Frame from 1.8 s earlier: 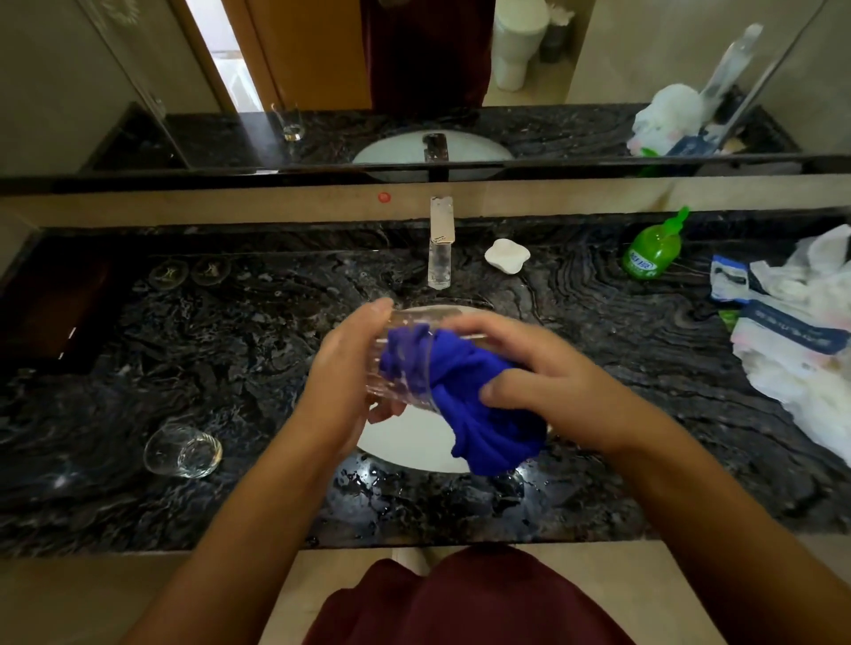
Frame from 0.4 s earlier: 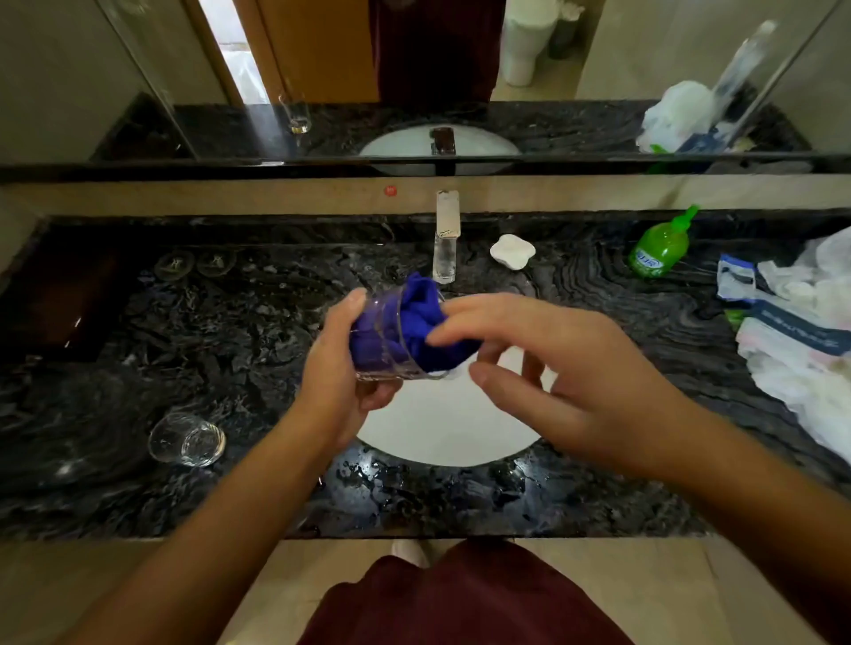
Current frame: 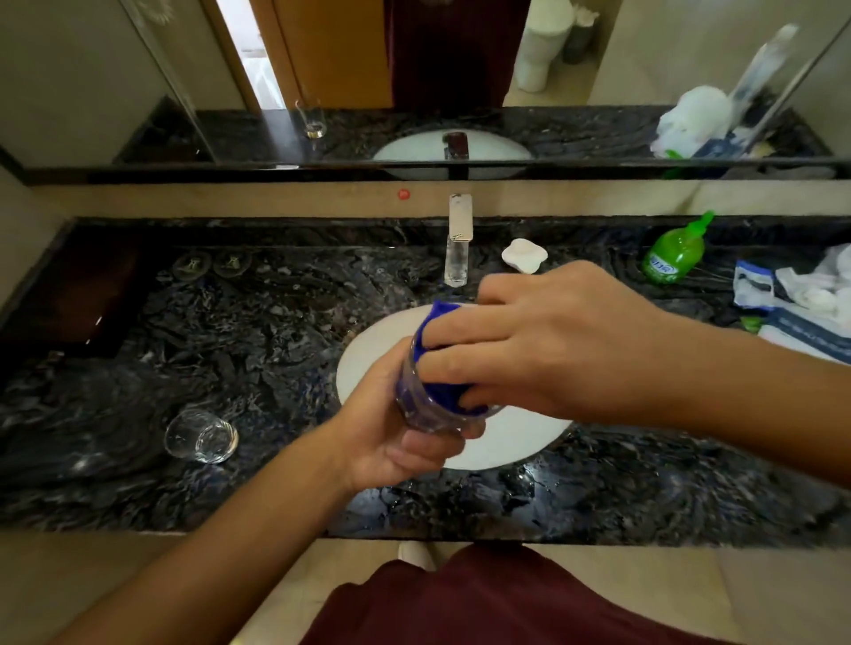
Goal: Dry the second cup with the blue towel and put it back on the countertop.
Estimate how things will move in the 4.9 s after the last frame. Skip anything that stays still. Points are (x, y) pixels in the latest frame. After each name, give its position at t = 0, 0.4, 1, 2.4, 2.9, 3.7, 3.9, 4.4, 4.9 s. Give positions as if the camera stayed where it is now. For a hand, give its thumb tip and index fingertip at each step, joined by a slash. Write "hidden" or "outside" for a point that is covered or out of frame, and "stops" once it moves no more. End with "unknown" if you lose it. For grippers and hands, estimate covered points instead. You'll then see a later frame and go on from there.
blue towel: (436, 359) (436, 324) (529, 355) (404, 461) (392, 418) (380, 420) (361, 400) (286, 374) (221, 283)
clear faceted glass cup: (436, 390) (434, 329) (371, 330) (310, 450) (261, 463) (265, 468) stops
left hand: (447, 333)/(484, 403) (394, 275)/(420, 316) (324, 304)/(369, 321) (332, 476)/(289, 409) (290, 477)/(240, 445) (292, 476)/(236, 450) (293, 440)/(250, 417) (247, 361)/(265, 355) (155, 215)/(178, 231)
right hand: (454, 377)/(431, 367) (448, 304)/(450, 288) (530, 327)/(529, 336) (337, 461)/(299, 410) (368, 369)/(365, 378) (358, 368)/(354, 379) (345, 339)/(341, 360) (303, 359)/(301, 337) (267, 297)/(262, 287)

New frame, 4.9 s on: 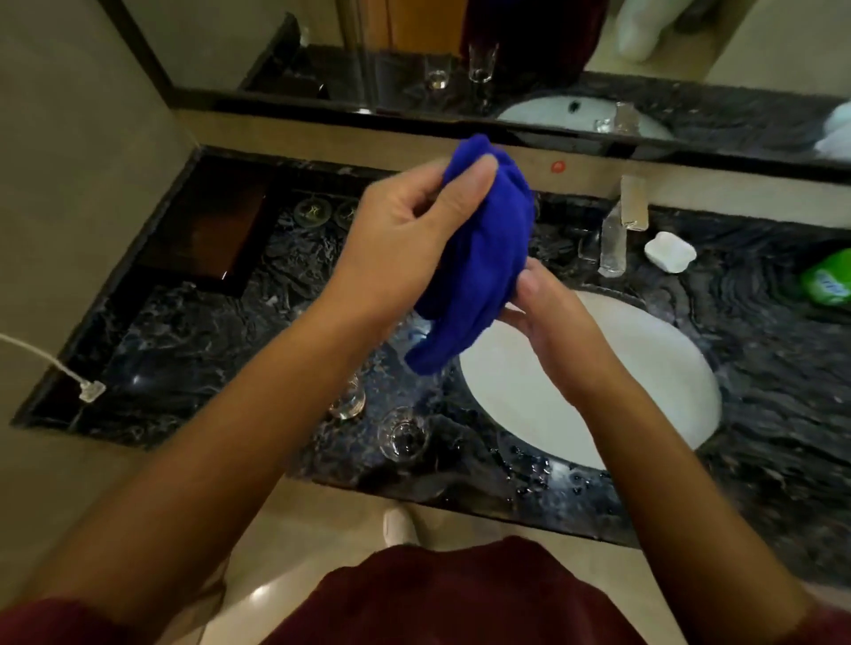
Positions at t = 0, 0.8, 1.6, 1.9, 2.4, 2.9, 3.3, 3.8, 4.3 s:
blue towel: (479, 253) (445, 290) (391, 309) (377, 357) (370, 355) (380, 359) stops
clear faceted glass cup: (403, 435) (403, 435) (403, 435) (403, 435) (403, 435) (403, 435) (403, 435) (402, 443) (418, 413)
left hand: (478, 172)/(499, 195) (353, 219)/(380, 221) (324, 267)/(333, 274) (313, 332)/(315, 323) (321, 361)/(327, 328) (323, 359)/(322, 328) (344, 416)/(347, 360) (347, 419)/(348, 363) (343, 415)/(341, 357)
right hand: (498, 272)/(481, 258) (522, 260)/(504, 283) (443, 307)/(450, 300) (433, 360)/(443, 357) (424, 369)/(426, 340) (410, 385)/(424, 358) (395, 466)/(404, 399) (392, 464)/(391, 399) (398, 438)/(419, 374)

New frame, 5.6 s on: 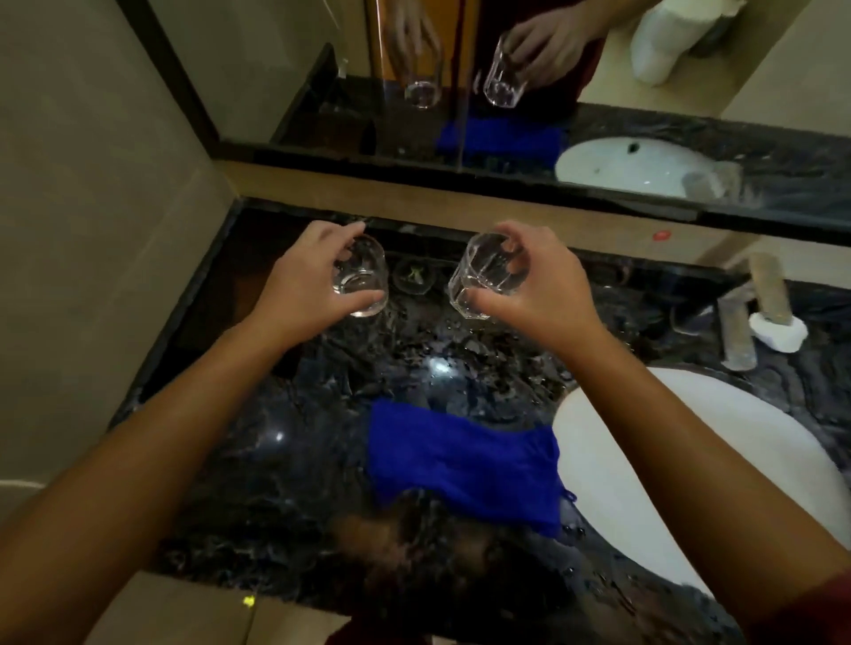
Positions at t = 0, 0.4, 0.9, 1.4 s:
clear faceted glass cup: (485, 275) (431, 231) (416, 251) (410, 258)
clear glass cup: (359, 275) (347, 237) (359, 245) (361, 252)
left hand: (378, 299)/(359, 225) (362, 255)/(350, 200) (369, 267)/(363, 222) (371, 274)/(366, 227)
right hand: (463, 292)/(491, 230) (416, 243)/(438, 192) (401, 265)/(418, 224) (396, 276)/(412, 230)

